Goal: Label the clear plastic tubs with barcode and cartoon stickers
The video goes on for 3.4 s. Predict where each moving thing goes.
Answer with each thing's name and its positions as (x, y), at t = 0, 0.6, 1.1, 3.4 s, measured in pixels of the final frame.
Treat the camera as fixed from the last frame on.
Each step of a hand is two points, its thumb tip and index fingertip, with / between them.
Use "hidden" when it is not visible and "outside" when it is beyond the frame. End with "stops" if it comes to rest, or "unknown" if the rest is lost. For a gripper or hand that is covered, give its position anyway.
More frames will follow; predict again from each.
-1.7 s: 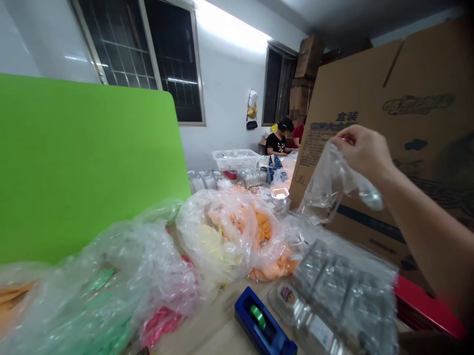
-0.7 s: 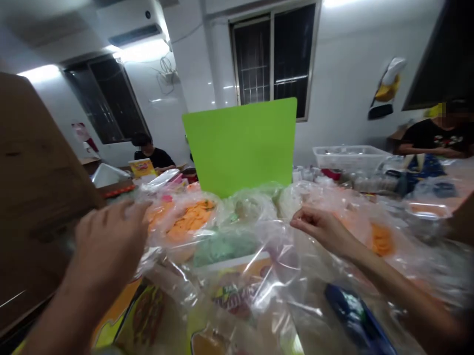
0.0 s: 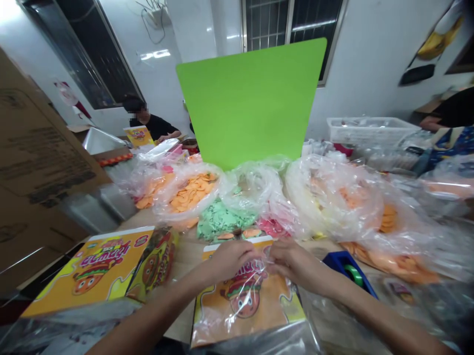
clear plastic bag: (250, 304) (261, 265) (288, 261) hidden
left hand: (258, 251)/(253, 262) (222, 208)/(221, 221) (267, 265)/(257, 257) unknown
right hand: (264, 270)/(270, 272) (293, 214)/(304, 235) (310, 194)/(306, 218) unknown

